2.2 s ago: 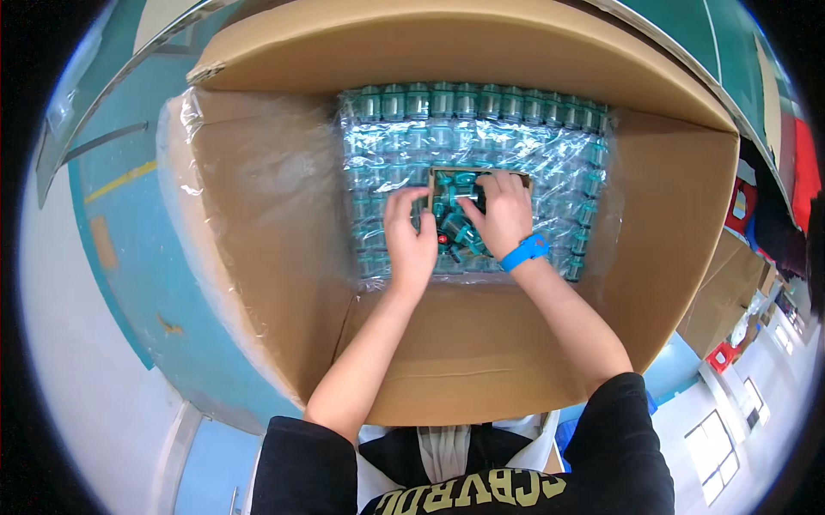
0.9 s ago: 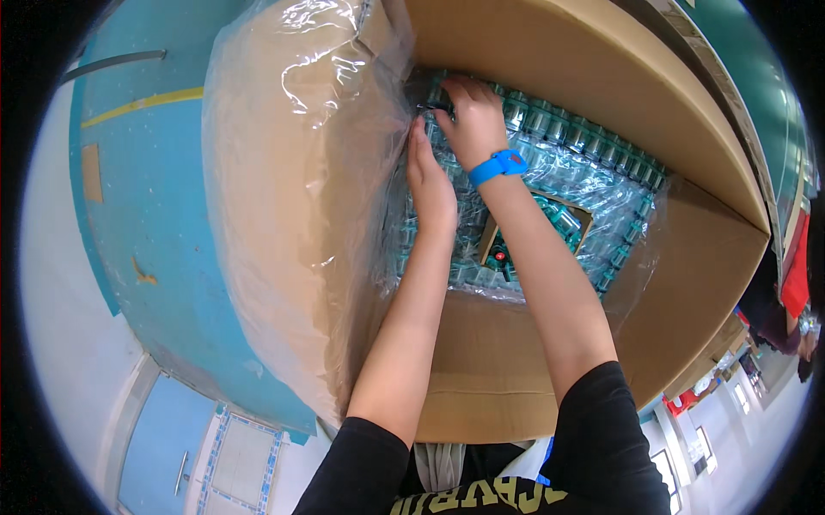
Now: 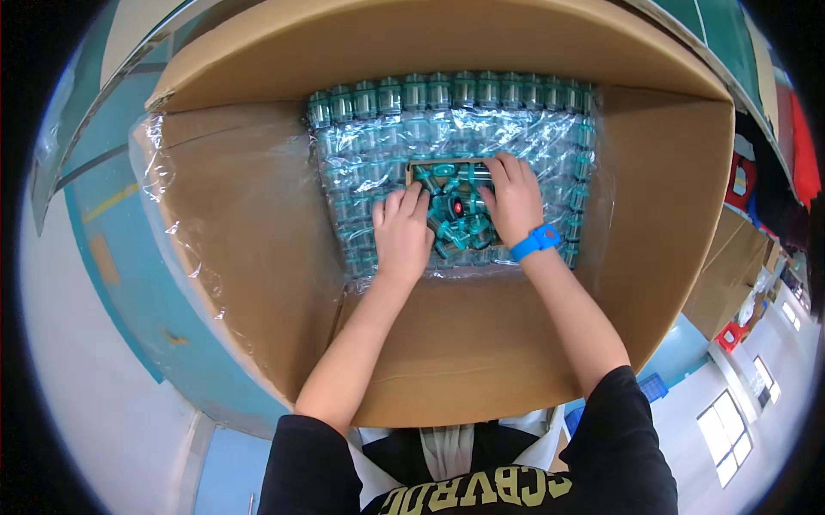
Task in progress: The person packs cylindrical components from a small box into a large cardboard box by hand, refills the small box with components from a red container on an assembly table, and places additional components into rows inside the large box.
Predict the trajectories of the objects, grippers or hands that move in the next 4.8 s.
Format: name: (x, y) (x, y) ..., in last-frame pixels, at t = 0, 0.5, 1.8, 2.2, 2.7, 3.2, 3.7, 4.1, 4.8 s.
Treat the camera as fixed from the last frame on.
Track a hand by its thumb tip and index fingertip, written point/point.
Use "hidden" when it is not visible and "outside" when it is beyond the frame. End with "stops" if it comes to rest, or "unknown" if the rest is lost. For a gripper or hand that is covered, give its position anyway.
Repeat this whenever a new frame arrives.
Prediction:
teal cylindrical component: hidden (421, 195) (539, 135) (545, 131) stops
teal cylindrical component: (477, 174) (498, 180) (556, 135) (560, 133) (562, 133) (568, 130) stops
teal cylindrical component: hidden hidden hidden hidden hidden (467, 181) (443, 175) (464, 172) (504, 134)
teal cylindrical component: hidden hidden hidden hidden hidden hidden (494, 177) (486, 171) (529, 138)
left hand: (418, 226)/(425, 196) (437, 210)/(431, 180) (541, 152)/(543, 123) (545, 149)/(552, 122) (539, 162)/(551, 130) (453, 198)/(464, 163) (437, 182)/(437, 173) (446, 159)/(447, 150) (497, 150)/(497, 121)
right hand: (489, 189)/(488, 163) (501, 190)/(506, 168) (566, 151)/(569, 126) (570, 149)/(569, 125) (562, 159)/(568, 127) (496, 197)/(493, 171) (486, 188)/(493, 170) (485, 184)/(487, 160) (528, 155)/(537, 125)

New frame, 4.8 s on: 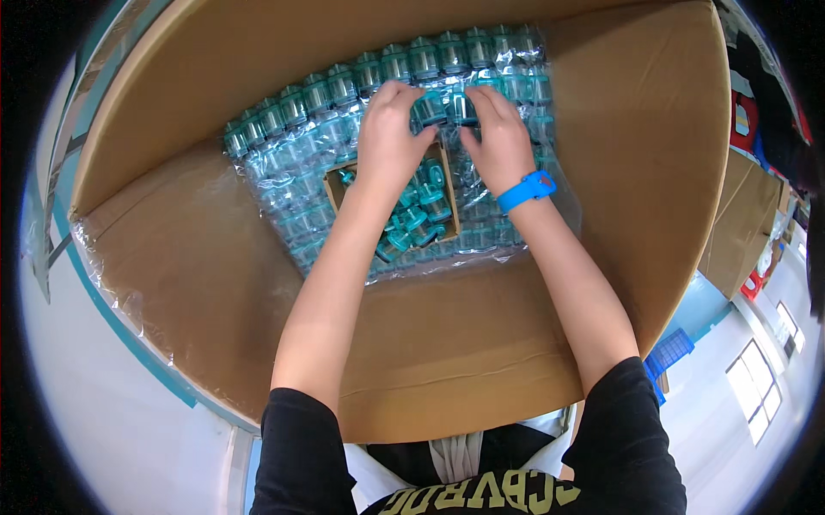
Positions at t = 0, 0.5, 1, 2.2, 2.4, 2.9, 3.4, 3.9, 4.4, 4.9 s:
small open cardboard box: (393, 203) (393, 203) (393, 202) (404, 248) stops
teal cylindrical component: hidden hidden hidden hidden (358, 240) (382, 155) (383, 119) (376, 114) stops
teal cylindrical component: hidden hidden hidden (393, 238) (422, 208) (400, 146) (403, 114) (402, 107) stops
teal cylindrical component: hidden hidden hidden hidden hidden hidden hidden hidden (380, 223) (343, 184)
teal cylindrical component: hidden hidden hidden hidden hidden hidden hidden hidden (400, 222) (369, 177)
left hand: (429, 128)/(421, 95) (429, 122)/(436, 92) (356, 205)/(340, 197) (369, 252)/(375, 234) (374, 246)/(359, 222) (388, 169)/(375, 147) (394, 136)/(385, 105) (387, 166)/(379, 141) (383, 238)/(378, 216) (360, 193)/(340, 167)
right hand: (468, 126)/(469, 88) (469, 118)/(463, 81) (440, 180)/(456, 169) (412, 241)/(409, 230) (416, 214)/(421, 190) (409, 164)/(416, 130) (427, 128)/(408, 102) (413, 171)/(407, 156) (418, 234)/(412, 212) (375, 186)/(380, 155)

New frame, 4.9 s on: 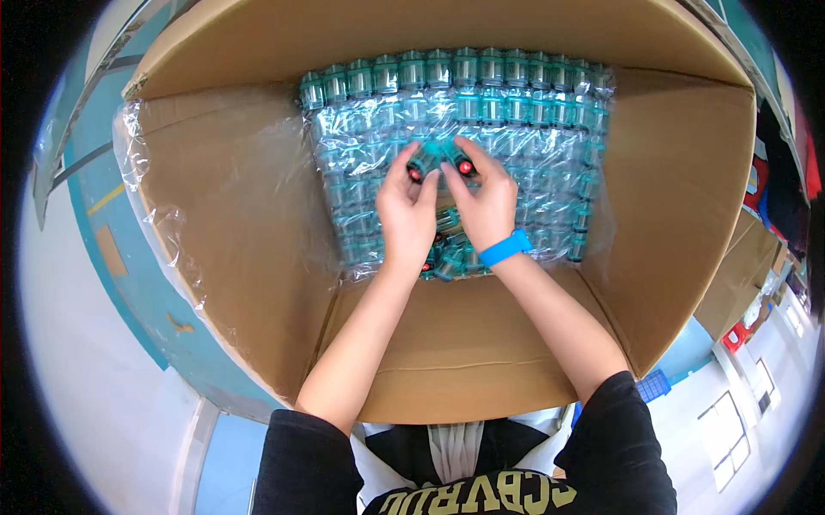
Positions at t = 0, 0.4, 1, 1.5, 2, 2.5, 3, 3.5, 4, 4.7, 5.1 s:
teal cylindrical component: (424, 160) (419, 121) (422, 111) (415, 110) stops
teal cylindrical component: (458, 158) (439, 118) (438, 109) stops
teal cylindrical component: hidden hidden hidden hidden (424, 196) (389, 153) (368, 122) stops
teal cylindrical component: hidden hidden hidden hidden (451, 188) (403, 143) (385, 119) (388, 114) stops
teal cylindrical component: hidden hidden hidden hidden hidden hidden hidden hidden hidden (407, 184) (440, 145)
teal cylindrical component: hidden hidden hidden hidden hidden hidden hidden hidden hidden (449, 170) (468, 136)
left hand: (432, 174)/(414, 145) (421, 141)/(412, 113) (416, 132)/(423, 104) (413, 248)/(429, 231) (410, 191)/(409, 175) (394, 163)/(377, 145) (368, 142)/(367, 109) (373, 136)/(368, 103) (435, 242)/(446, 228) (406, 207)/(397, 190) (400, 183)/(397, 168)
right hand: (449, 170)/(459, 143) (450, 139)/(453, 107) (448, 126)/(437, 102) (447, 225)/(443, 217) (442, 203)/(446, 177) (404, 156)/(412, 133) (401, 134)/(390, 113) (399, 132)/(390, 109) (458, 262)/(456, 237) (446, 179)/(455, 156) (466, 143)/(470, 129)

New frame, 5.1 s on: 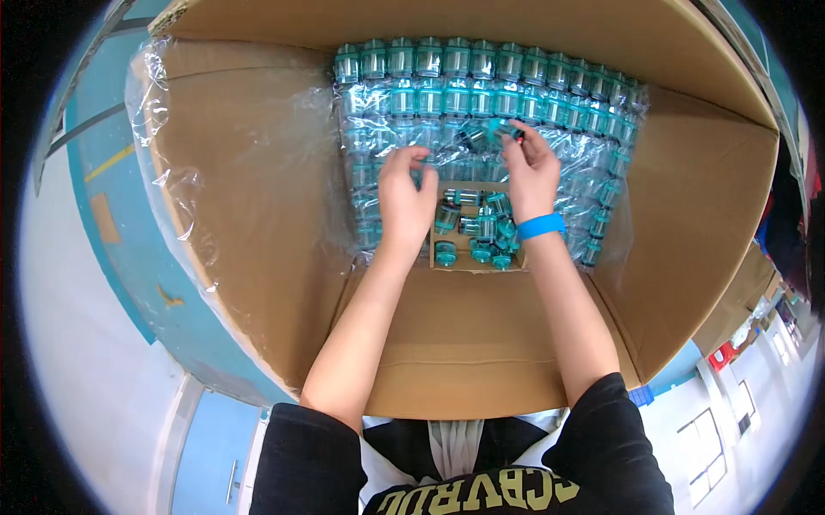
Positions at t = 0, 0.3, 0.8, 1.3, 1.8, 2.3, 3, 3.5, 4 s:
teal cylindrical component: (474, 135) (477, 133) (421, 146) (391, 118) (356, 106) stops
teal cylindrical component: (505, 130) (525, 139) (449, 132) (407, 111) (374, 104) (371, 101) (378, 100) stops
left hand: (430, 169)/(428, 154) (476, 146)/(462, 129) (434, 154)/(421, 131) (395, 139)/(379, 112) (360, 127)/(350, 93) (356, 127)/(353, 92) (369, 145)/(359, 103) (403, 171)/(404, 139) (439, 226)/(448, 209)
right hand: (502, 137)/(506, 124) (524, 145)/(530, 131) (444, 146)/(457, 121) (412, 128)/(417, 104) (382, 122)/(375, 94) (382, 120)/(373, 94) (475, 225)/(471, 210) (472, 209)/(470, 190) (518, 214)/(522, 201)

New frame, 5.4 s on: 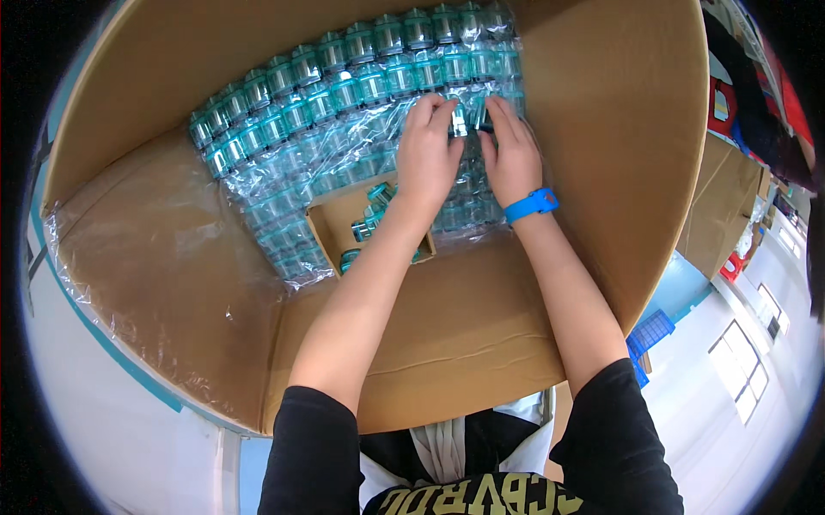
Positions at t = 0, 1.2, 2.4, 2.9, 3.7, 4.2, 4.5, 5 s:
teal cylindrical component: (456, 118) (474, 107) (462, 107) stops
teal cylindrical component: hidden hidden hidden (358, 222) (402, 132) (418, 120) (422, 116) (409, 116)
teal cylindrical component: hidden hidden hidden hidden (425, 128) (437, 116) stops
left hand: (458, 141)/(457, 105) (467, 144)/(475, 103) (365, 225)/(362, 209) (367, 234)/(347, 210) (406, 150)/(391, 114) (417, 142)/(414, 108) (416, 139)/(417, 105) (383, 237)/(378, 221)
right hand: (490, 134)/(490, 100) (494, 140)/(490, 99) (398, 216)/(384, 195) (389, 215)/(382, 198) (432, 152)/(437, 117) (454, 136)/(439, 107) (450, 130)/(435, 103) (411, 218)/(412, 209)

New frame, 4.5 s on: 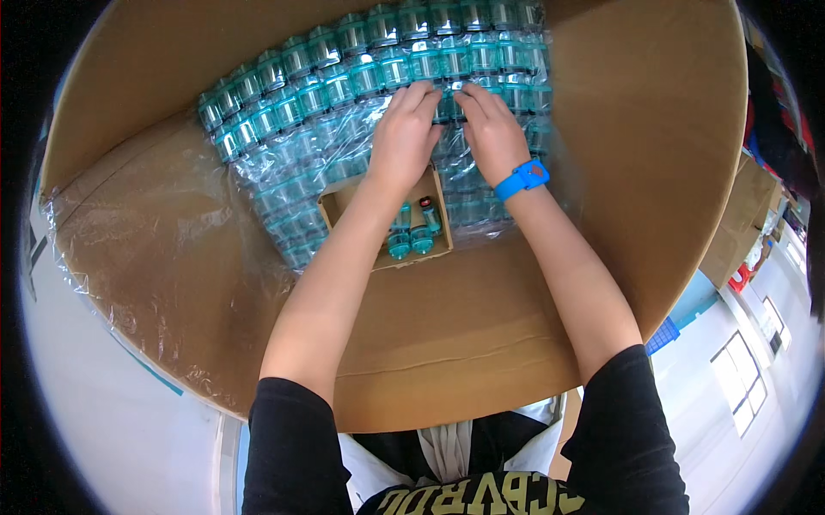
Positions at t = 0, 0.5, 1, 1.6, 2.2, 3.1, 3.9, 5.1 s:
small open cardboard box: (384, 219) (384, 219) (384, 219) (384, 219) (384, 219) (390, 218) (380, 237) (380, 237)
teal cylindrical component: hidden hidden (391, 213) (389, 139) (388, 120) (383, 117) (383, 117) hidden
teal cylindrical component: hidden hidden (419, 209) (406, 134) (404, 116) stops
teal cylindrical component: hidden hidden hidden (371, 229) (371, 229) (371, 229) hidden (327, 150)
teal cylindrical component: hidden (377, 189) (377, 189) (377, 189) (377, 189) (377, 189) (367, 215) (347, 142)
left hand: (435, 129)/(438, 94) (396, 229)/(393, 213) (397, 222)/(384, 203) (391, 161)/(374, 126) (386, 144)/(381, 111) (346, 238)/(339, 230) (380, 247)/(370, 233) (335, 169)/(322, 137)
right hand: (470, 122)/(456, 94) (427, 210)/(428, 202) (432, 214)/(434, 197) (409, 156)/(421, 122) (420, 133)/(408, 105) (439, 204)/(448, 174) (396, 223)/(382, 202) (368, 155)/(354, 122)

